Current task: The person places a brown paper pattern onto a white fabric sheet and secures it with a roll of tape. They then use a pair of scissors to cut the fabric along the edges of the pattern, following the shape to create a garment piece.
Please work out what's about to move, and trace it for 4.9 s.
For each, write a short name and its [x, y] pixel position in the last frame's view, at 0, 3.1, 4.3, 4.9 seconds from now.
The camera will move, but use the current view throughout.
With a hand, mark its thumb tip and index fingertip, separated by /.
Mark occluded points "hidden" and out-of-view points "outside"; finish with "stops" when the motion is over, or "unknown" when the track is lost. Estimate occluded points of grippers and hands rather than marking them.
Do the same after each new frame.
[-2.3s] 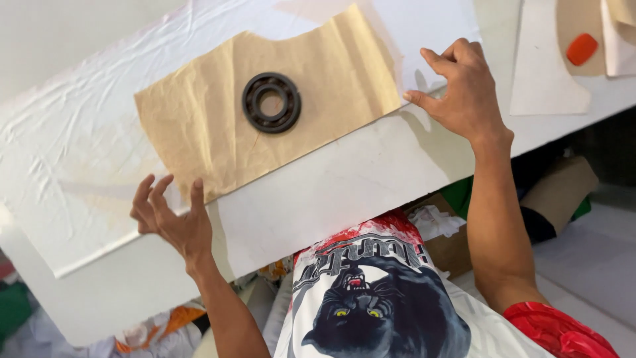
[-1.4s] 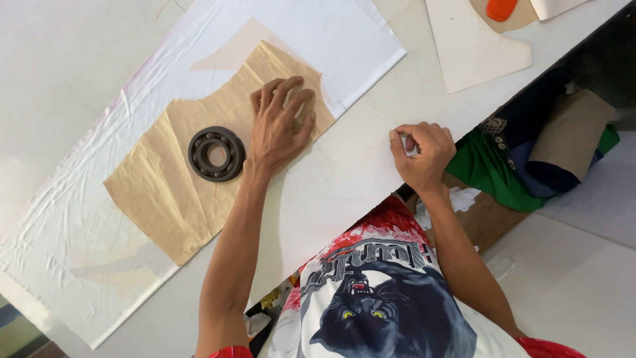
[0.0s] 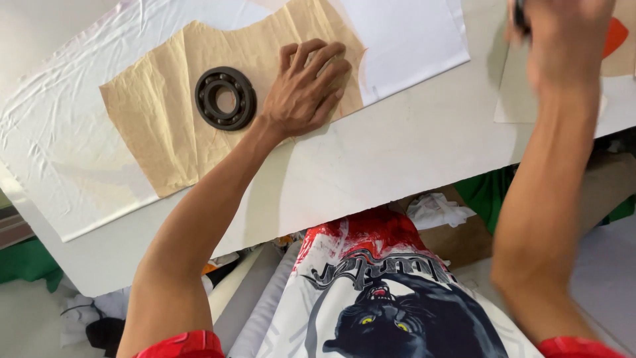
black tailor's scissors: [520, 15] [316, 241] [287, 198] [285, 196]
brown paper pattern: [229, 97] hidden [172, 97] [181, 96]
right hand: outside [300, 286]/[322, 254] [263, 236]/[286, 214] [257, 232]/[281, 211]

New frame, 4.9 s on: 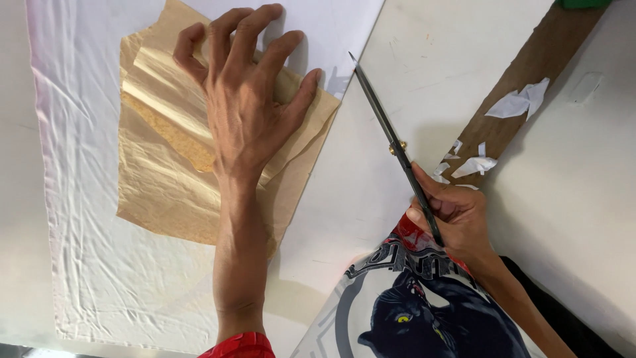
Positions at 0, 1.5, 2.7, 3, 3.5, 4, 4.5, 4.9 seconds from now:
brown paper pattern: [212, 139] [211, 131] [212, 128] stops
right hand: [405, 210]/[410, 167] [414, 208]/[422, 160] [406, 209]/[412, 164] stops

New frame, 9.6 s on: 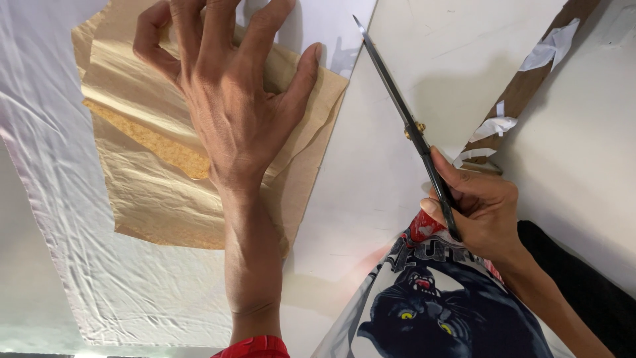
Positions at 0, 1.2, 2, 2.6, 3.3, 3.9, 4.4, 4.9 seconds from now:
black tailor's scissors: [414, 131] [416, 125] [409, 118] [400, 110] [387, 104] [375, 98] [363, 93] [356, 87]
brown paper pattern: [197, 127] [197, 122] [200, 123] [202, 132] [206, 136] [203, 141] [200, 149] [199, 152]
left hand: [311, 32]/[290, 16] [309, 33]/[289, 12] [317, 28]/[289, 6] [315, 34]/[292, 11] [312, 37]/[291, 13] [311, 41]/[288, 16] [308, 45]/[285, 20] [306, 49]/[282, 21]
right hand: [422, 201]/[434, 152] [426, 199]/[434, 145] [422, 195]/[430, 138] [410, 189]/[418, 134] [390, 187]/[403, 131] [373, 182]/[390, 125] [360, 177]/[377, 123] [353, 173]/[370, 118]

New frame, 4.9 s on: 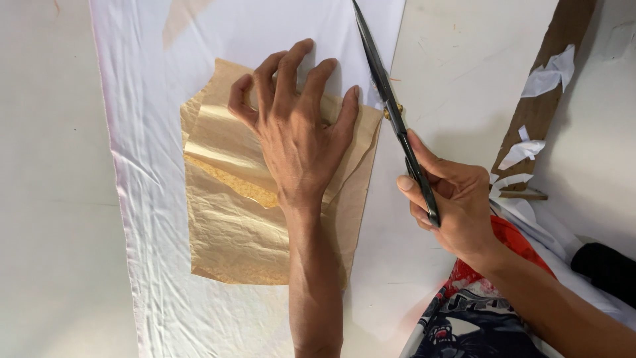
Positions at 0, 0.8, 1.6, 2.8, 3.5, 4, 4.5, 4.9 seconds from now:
black tailor's scissors: [393, 110] [386, 95] [379, 83] [369, 68] [365, 53] [362, 42] [358, 31] [357, 16]
left hand: [351, 85]/[333, 67] [352, 83]/[335, 67] [353, 81]/[336, 67] [350, 83]/[333, 70] [349, 83]/[333, 68] [349, 81]/[334, 69] [333, 76]/[332, 72] [328, 78]/[331, 75]
right hand: [403, 183]/[409, 134] [393, 167]/[400, 117] [381, 153]/[388, 106] [370, 135]/[378, 89] [367, 117]/[373, 74] [361, 105]/[368, 60] [356, 96]/[366, 51] [361, 78]/[364, 38]

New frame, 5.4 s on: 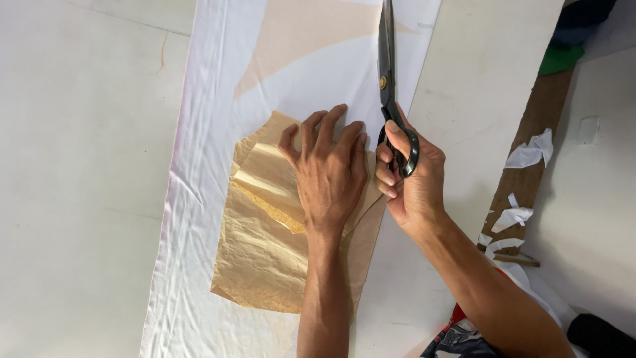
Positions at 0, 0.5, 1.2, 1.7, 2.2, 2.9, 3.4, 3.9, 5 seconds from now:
black tailor's scissors: [388, 85] [389, 76] [405, 47] [409, 27] [410, 4] outside outside outside outside
brown paper pattern: [297, 216] [299, 218] [299, 226] [297, 228] [291, 230] [299, 234] [304, 190] stops
left hand: [361, 134]/[360, 132] [366, 133]/[360, 130] [371, 144]/[369, 139] [364, 149]/[364, 142] [365, 149]/[364, 141] [400, 98]/[385, 86] [565, 105]/[557, 100] [469, 249]/[460, 250] [410, 66]/[395, 58]
right hand: [388, 126]/[383, 106] [387, 117]/[385, 98] [398, 82]/[403, 66] [397, 58]/[402, 48] [396, 31]/[407, 18] [555, 65]/outside outside [443, 18]/outside outside

